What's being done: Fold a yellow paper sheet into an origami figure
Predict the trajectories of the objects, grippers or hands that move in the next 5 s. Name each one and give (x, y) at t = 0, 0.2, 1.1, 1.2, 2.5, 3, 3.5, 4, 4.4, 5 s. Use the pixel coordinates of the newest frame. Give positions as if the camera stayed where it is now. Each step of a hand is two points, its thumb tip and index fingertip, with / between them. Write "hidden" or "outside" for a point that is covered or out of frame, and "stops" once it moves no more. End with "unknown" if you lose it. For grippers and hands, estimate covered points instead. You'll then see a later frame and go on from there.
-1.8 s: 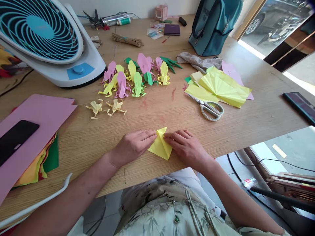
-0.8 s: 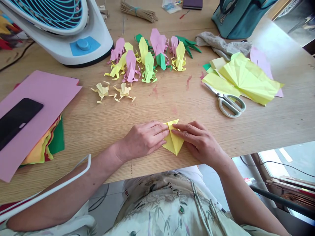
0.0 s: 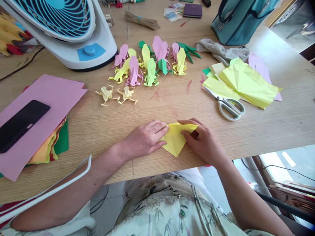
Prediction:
left hand: (165, 141)/(169, 129) (165, 141)/(171, 129) (166, 140)/(170, 128) (166, 140)/(170, 128) (165, 137)/(170, 129) (164, 137)/(173, 127) (164, 136)/(174, 127) (165, 137)/(174, 127) (165, 137)/(174, 131) (168, 140)/(176, 134)
right hand: (184, 131)/(177, 124) (182, 128)/(179, 128) (182, 139)/(171, 133) (182, 140)/(172, 133) (184, 145)/(174, 136) (184, 146)/(174, 136) (184, 146)/(174, 137) (185, 146)/(174, 136) (185, 145)/(172, 135) (186, 148)/(173, 141)

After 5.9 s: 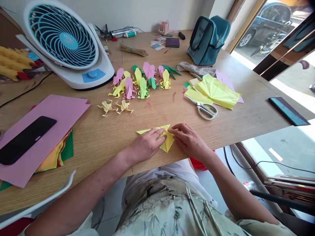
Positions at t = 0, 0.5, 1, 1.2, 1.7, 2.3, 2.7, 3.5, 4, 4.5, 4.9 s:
left hand: (160, 142)/(166, 137) (160, 141)/(166, 137) (161, 142)/(166, 137) (166, 143)/(166, 138) (167, 145)/(167, 138) (167, 149)/(166, 130) (168, 149)/(168, 133) (164, 160)/(168, 148) (158, 155)/(163, 142) (167, 146)/(167, 129) (170, 150)/(174, 132)
right hand: (175, 137)/(167, 132) (172, 136)/(164, 133) (182, 146)/(172, 140) (181, 141)/(172, 136) (176, 147)/(168, 140) (170, 159)/(165, 142) (171, 155)/(170, 139) (172, 155)/(169, 145) (172, 148)/(167, 141) stops

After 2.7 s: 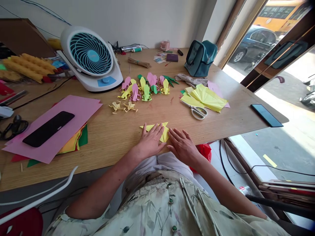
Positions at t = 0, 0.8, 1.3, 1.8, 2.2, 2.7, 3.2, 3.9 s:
left hand: (165, 142)/(166, 129) (162, 149)/(166, 140) (157, 146)/(162, 136) (165, 139)/(166, 126) (167, 141)/(171, 128) (162, 122)/(163, 113) (163, 129)/(162, 122) (163, 124)/(162, 122)

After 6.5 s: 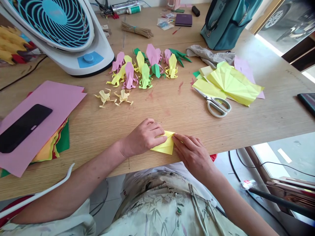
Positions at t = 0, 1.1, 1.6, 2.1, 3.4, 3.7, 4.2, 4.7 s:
left hand: (164, 137)/(165, 138) (157, 149)/(161, 149) (162, 149)/(163, 150) (159, 151)/(161, 152) (155, 158)/(165, 155) (154, 160)/(165, 156) (158, 166)/(166, 154) (162, 168)/(166, 155)
right hand: (177, 149)/(171, 140) (175, 147)/(171, 141) (170, 144)/(168, 137) (171, 145)/(165, 142) (172, 151)/(166, 144) (172, 151)/(166, 145) (171, 149)/(165, 144) (167, 143)/(164, 132)

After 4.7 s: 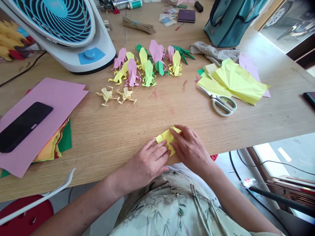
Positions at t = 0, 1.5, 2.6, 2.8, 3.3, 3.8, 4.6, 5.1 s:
left hand: (169, 167)/(172, 154) (179, 178)/(176, 154) (165, 129)/(164, 129) (166, 128)/(162, 130) (161, 132)/(167, 129) (159, 136)/(168, 132) (149, 137)/(167, 137) (164, 139)/(159, 141)

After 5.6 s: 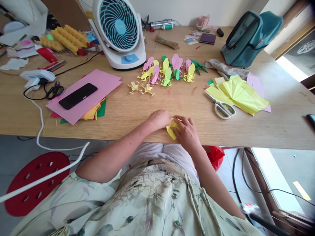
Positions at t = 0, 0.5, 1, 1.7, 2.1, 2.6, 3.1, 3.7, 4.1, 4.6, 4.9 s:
left hand: (172, 120)/(168, 124) (171, 120)/(168, 124) (166, 123)/(164, 124) (166, 138)/(170, 123) (168, 141)/(170, 121) (172, 142)/(173, 123) (176, 135)/(180, 118) (176, 133)/(183, 120) (179, 139)/(183, 120) (177, 125)/(183, 120) (180, 124)/(182, 115)
right hand: (173, 127)/(172, 120) (173, 127)/(172, 120) (172, 127)/(173, 120) (172, 127)/(172, 121) (172, 127)/(172, 120) (175, 131)/(174, 120) (175, 138)/(172, 132) (182, 151)/(176, 143) (185, 150)/(179, 145) (178, 136)/(175, 126) (174, 143)/(171, 129)

